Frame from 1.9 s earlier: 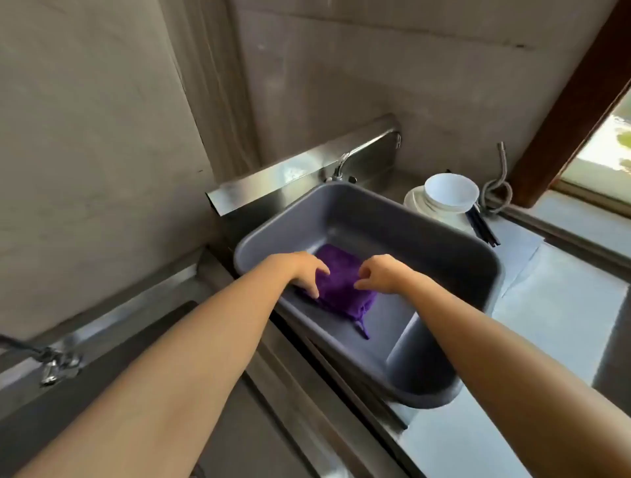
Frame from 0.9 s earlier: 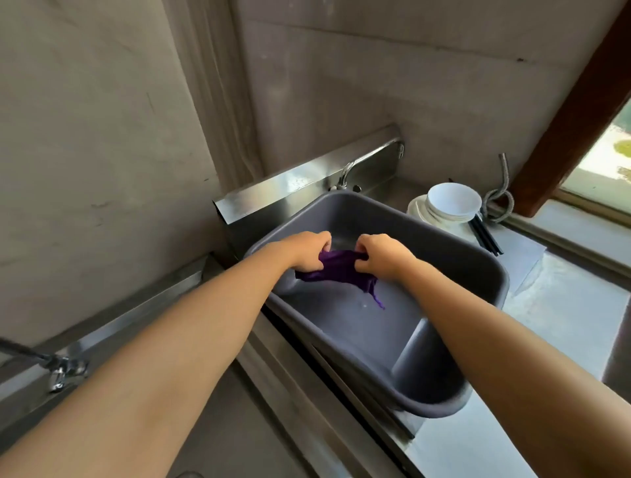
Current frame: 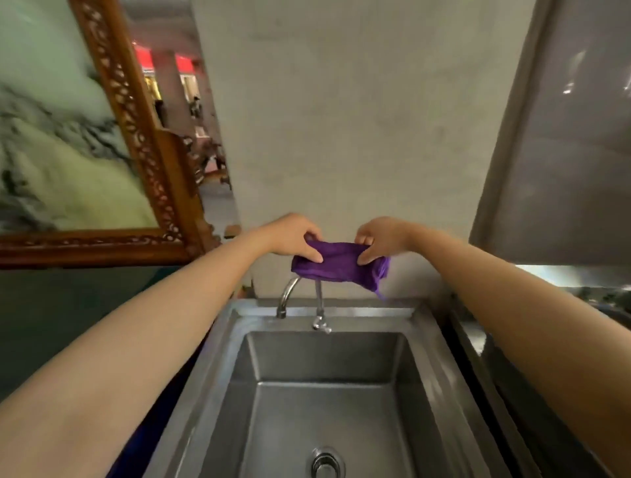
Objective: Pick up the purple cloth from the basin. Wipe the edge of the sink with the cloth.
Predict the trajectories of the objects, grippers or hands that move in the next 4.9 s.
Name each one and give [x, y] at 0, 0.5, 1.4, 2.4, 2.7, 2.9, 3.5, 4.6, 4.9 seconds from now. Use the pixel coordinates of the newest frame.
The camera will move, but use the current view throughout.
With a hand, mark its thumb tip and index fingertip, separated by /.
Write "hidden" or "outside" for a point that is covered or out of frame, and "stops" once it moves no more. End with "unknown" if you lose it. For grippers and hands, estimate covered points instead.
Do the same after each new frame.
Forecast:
purple cloth: [340, 263] [174, 321] [216, 359] [233, 330] [241, 329] [263, 325] [281, 319] [298, 312] [257, 314]
left hand: [323, 259]/[323, 249] [153, 325]/[160, 312] [206, 365]/[204, 365] [220, 356]/[210, 347] [225, 343]/[217, 331] [231, 338]/[222, 325] stops
right hand: [358, 260]/[358, 247] [189, 310]/[193, 304] [225, 349]/[228, 336] [226, 327]/[237, 312] [243, 327]/[244, 318] [267, 322]/[269, 311] [276, 322]/[288, 314] [295, 320]/[307, 310] [252, 329]/[258, 315]

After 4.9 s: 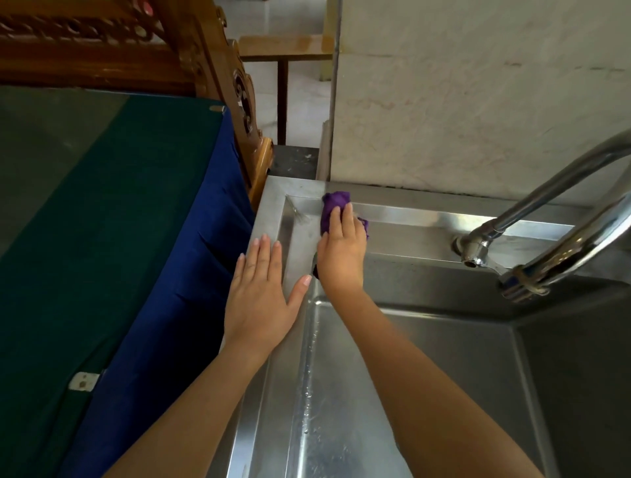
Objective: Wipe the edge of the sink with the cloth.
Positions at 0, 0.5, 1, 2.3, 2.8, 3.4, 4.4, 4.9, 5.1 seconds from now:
purple cloth: [337, 215] [290, 251] [336, 206] [250, 317] outside outside outside outside outside
left hand: [306, 273]/[272, 234] [291, 291]/[266, 247] [290, 301]/[259, 264] outside/[207, 427] outside outside outside outside outside
right hand: [326, 242]/[337, 216] [292, 270]/[289, 245] [335, 198]/[340, 178] [240, 317]/[239, 280] outside/[193, 440] outside outside outside outside

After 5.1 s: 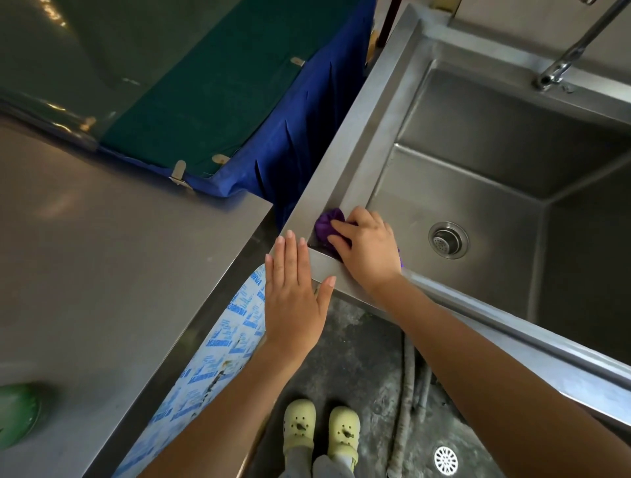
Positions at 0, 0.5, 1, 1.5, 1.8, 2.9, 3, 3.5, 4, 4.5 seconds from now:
purple cloth: [337, 231] [342, 222] [438, 289] [422, 283] [493, 316] [606, 367] [621, 374] outside outside outside
left hand: [328, 268]/[298, 238] [329, 272]/[300, 237] [357, 277]/[332, 239] [359, 280]/[336, 246] [414, 304]/[391, 269] [612, 373]/[610, 355] [627, 382]/[626, 365] outside outside outside
right hand: [334, 233]/[336, 227] [341, 226]/[337, 215] [422, 284]/[411, 277] [390, 267]/[382, 268] [464, 297]/[452, 297] outside outside outside outside outside

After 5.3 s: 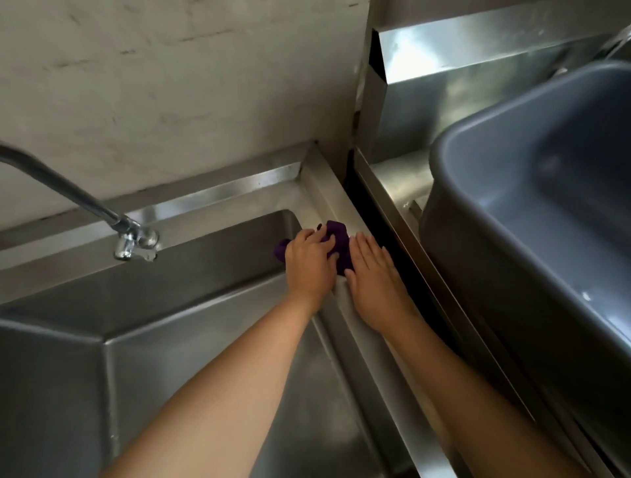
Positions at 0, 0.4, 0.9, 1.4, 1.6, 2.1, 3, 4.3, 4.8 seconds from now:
purple cloth: [327, 246] [309, 210] [296, 188] [281, 181] [274, 188] [239, 205] [177, 207] [264, 215] [132, 318]
left hand: [333, 251]/[334, 235] [313, 214]/[314, 203] [299, 191]/[301, 179] [277, 207]/[274, 174] [242, 225]/[227, 195] [209, 253]/[181, 231] [145, 275]/[110, 247] [143, 276]/[107, 245] [109, 317]/[116, 301]
right hand: [348, 265]/[355, 232] [330, 224]/[334, 193] [319, 200]/[320, 169] [281, 183]/[293, 167] [256, 190]/[290, 167] [227, 215]/[245, 190] [170, 209]/[179, 198] [258, 222]/[275, 215] [125, 281]/[135, 310]

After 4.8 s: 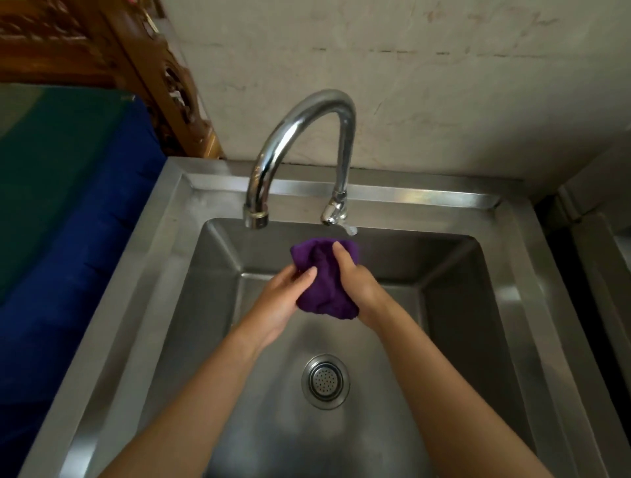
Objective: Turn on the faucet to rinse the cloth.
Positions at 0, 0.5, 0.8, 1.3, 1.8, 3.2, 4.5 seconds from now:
purple cloth: [324, 278] [288, 299] [270, 307] [269, 296] [274, 275] [293, 270] [287, 267]
small metal faucet lever: [349, 229] [349, 229] [349, 229] [334, 218] [333, 214] [347, 223] [347, 223]
left hand: [314, 269]/[324, 259] [267, 265]/[270, 268] [245, 272]/[252, 272] [244, 274]/[261, 275] [253, 251]/[271, 252] [272, 243]/[291, 248] [280, 233]/[287, 238]
right hand: [332, 245]/[318, 270] [325, 282]/[323, 281] [351, 225]/[349, 238] [324, 209]/[331, 234] [327, 210]/[334, 226] [347, 248]/[360, 252] [294, 239]/[285, 242]

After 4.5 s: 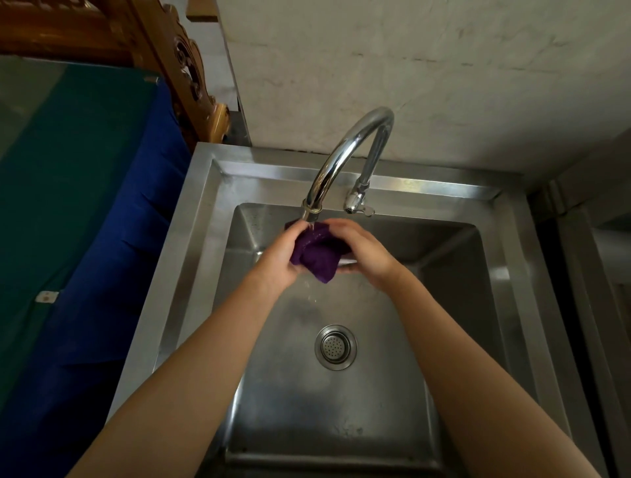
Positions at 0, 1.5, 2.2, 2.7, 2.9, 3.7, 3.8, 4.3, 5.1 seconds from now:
purple cloth: [319, 250] [316, 244] [310, 243] [320, 236] [312, 237] [317, 247] [316, 257] [311, 258] [305, 273]
left hand: [312, 221]/[315, 224] [310, 216]/[323, 232] [316, 232]/[296, 224] [309, 226]/[304, 223] [293, 211]/[302, 217] [305, 222]/[316, 233] [301, 224]/[314, 239] [294, 226]/[305, 237] [301, 247]/[316, 255]
right hand: [329, 228]/[319, 229] [310, 206]/[319, 220] [316, 216]/[321, 215] [333, 200]/[330, 208] [322, 214]/[321, 192] [309, 214]/[317, 221] [320, 209]/[318, 221] [317, 243]/[315, 237] [302, 240]/[307, 254]

